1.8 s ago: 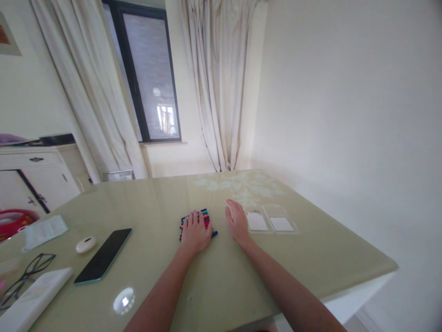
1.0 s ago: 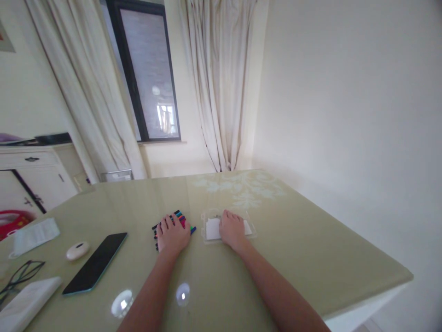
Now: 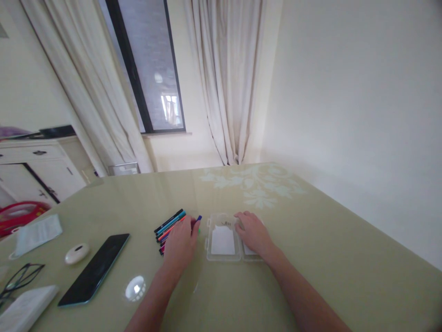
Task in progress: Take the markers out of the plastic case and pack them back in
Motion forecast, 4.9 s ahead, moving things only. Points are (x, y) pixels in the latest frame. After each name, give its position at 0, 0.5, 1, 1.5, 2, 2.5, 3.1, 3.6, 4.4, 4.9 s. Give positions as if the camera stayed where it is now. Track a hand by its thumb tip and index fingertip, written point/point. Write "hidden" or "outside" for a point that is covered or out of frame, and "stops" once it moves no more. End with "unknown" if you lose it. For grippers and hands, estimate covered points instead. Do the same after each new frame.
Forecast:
dark blue marker: (191, 231) (218, 232) (224, 224) (223, 229) (221, 237) (221, 240) stops
green marker: (188, 243) (188, 243) (188, 243) (188, 243) (188, 243) (188, 243) (188, 243) (188, 243) (186, 242) (195, 235)
left hand: (199, 223)/(198, 227) (210, 219)/(210, 222) (213, 237)/(215, 230) (222, 229)/(222, 221) (221, 246)/(218, 223) (225, 267)/(225, 231) (224, 273)/(224, 230) (225, 266)/(225, 231) (202, 235)/(201, 233) (202, 230)/(200, 235)
right hand: (238, 222)/(233, 217) (212, 232)/(208, 223) (223, 219)/(221, 211) (222, 221)/(221, 211) (219, 229)/(219, 217) (222, 234)/(218, 228) (222, 233)/(217, 227) (221, 236)/(216, 231) (222, 235)/(220, 238) (220, 233)/(218, 237)

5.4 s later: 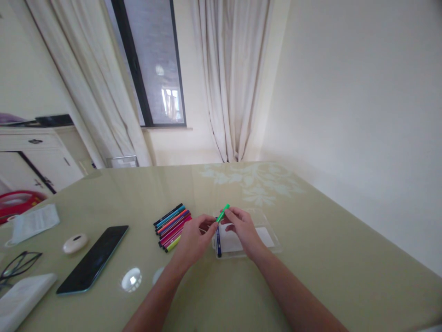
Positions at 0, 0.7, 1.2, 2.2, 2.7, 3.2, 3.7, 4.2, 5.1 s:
green marker: (219, 219) (223, 217) (223, 218) (224, 237) stops
yellow marker: (182, 237) (182, 237) (182, 237) (182, 237) (182, 237) (183, 236) (209, 224) (219, 218) (228, 236)
left hand: (219, 223)/(220, 223) (222, 226)/(221, 221) (222, 226)/(222, 225) (227, 265)/(226, 222) (227, 255)/(228, 225) (192, 223)/(192, 227) (213, 219)/(211, 223) (220, 221)/(219, 220) (230, 260)/(228, 224)
right hand: (223, 210)/(220, 215) (224, 210)/(222, 211) (223, 210)/(223, 213) (221, 226)/(222, 224) (223, 227)/(223, 231) (223, 228)/(224, 231) (217, 218)/(217, 229) (223, 211)/(219, 212) (227, 223)/(226, 226)

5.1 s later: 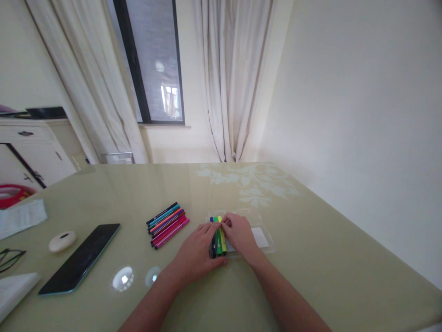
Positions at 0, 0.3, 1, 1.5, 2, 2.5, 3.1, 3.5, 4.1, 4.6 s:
pink marker: (173, 234) (173, 234) (174, 235) (207, 225) (215, 218) (221, 212) (236, 218) (227, 235) stops
left hand: (224, 261)/(223, 224) (227, 260)/(224, 227) (186, 221)/(182, 226) (213, 219)/(210, 221) (217, 221)/(216, 221) (218, 224)/(220, 223) (226, 246)/(223, 224) (228, 258)/(226, 224) (232, 251)/(230, 232) (182, 224)/(179, 228)
right hand: (222, 223)/(221, 227) (225, 225)/(222, 228) (230, 228)/(222, 227) (214, 217)/(212, 225) (220, 211)/(218, 210) (224, 208)/(221, 209) (233, 208)/(232, 212) (225, 224)/(224, 224) (225, 223)/(226, 227) (226, 216)/(226, 221)

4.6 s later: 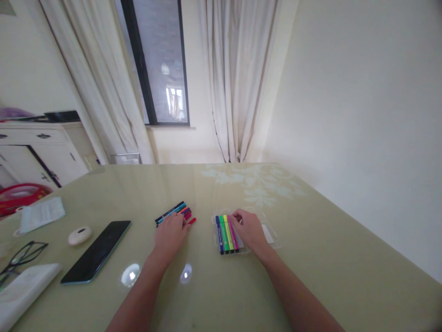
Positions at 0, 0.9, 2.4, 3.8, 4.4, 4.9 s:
red marker: (182, 231) (242, 215) (233, 230) stops
magenta marker: (176, 226) (176, 226) (177, 224) (246, 220) (240, 232) (240, 232)
left hand: (188, 222)/(185, 227) (236, 242)/(234, 229) (191, 215)/(193, 218) (243, 251)/(239, 229) (239, 253)/(239, 230) (240, 254)/(240, 231)
right hand: (232, 216)/(231, 221) (240, 204)/(236, 205) (235, 220)/(230, 221) (240, 207)/(240, 214) (235, 220)/(234, 220) (236, 219)/(234, 221)

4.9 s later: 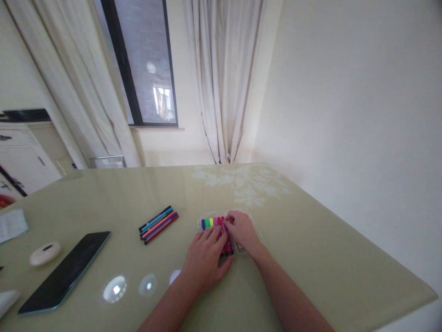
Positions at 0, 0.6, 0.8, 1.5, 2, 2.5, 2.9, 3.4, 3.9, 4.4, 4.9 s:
clear plastic marker case: (231, 235) (231, 235) (231, 235) (231, 235) (229, 233) (223, 233) (219, 232) stops
magenta marker: (228, 236) (223, 235) (210, 234) stops
brown marker: (162, 230) (162, 230) (162, 230) (182, 222) (230, 215) (237, 215) (237, 218) (237, 219) (229, 218) (222, 233) (221, 233)
left hand: (230, 257)/(231, 233) (229, 255)/(230, 236) (222, 240)/(221, 229) (185, 220)/(186, 223) (226, 243)/(223, 228) (225, 255)/(227, 236) (223, 255)/(224, 236) (221, 253)/(222, 236) (222, 253)/(222, 236) (221, 252)/(221, 229) (223, 251)/(223, 234)
right hand: (226, 221)/(225, 223) (225, 218)/(221, 219) (225, 218)/(221, 218) (222, 215)/(218, 218) (230, 204)/(229, 209) (231, 204)/(226, 207) (230, 205)/(225, 210) (229, 206)/(224, 211) (224, 209)/(223, 220) (217, 220)/(219, 224) (218, 222)/(217, 226)

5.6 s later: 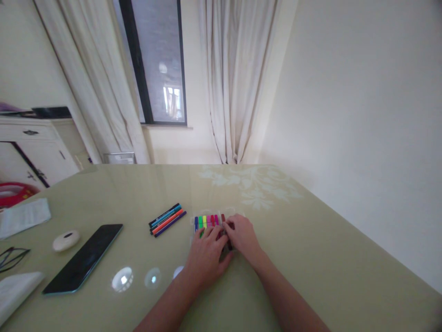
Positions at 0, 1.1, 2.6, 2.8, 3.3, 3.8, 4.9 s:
clear plastic marker case: (222, 232) (234, 236) (232, 234) (232, 233) (224, 233) stops
dark purple marker: (171, 224) (171, 224) (223, 220) (229, 217) (232, 221) (232, 223) (233, 232)
left hand: (230, 252)/(231, 240) (190, 219)/(191, 225) (223, 234)/(219, 222) (230, 253)/(225, 229) (230, 253)/(227, 237) (230, 254)/(226, 237) (231, 256)/(231, 233)
right hand: (225, 222)/(224, 229) (216, 220)/(215, 228) (225, 210)/(220, 211) (229, 208)/(227, 210) (230, 210)/(232, 213) (231, 210)/(233, 202) (231, 217)/(230, 212)

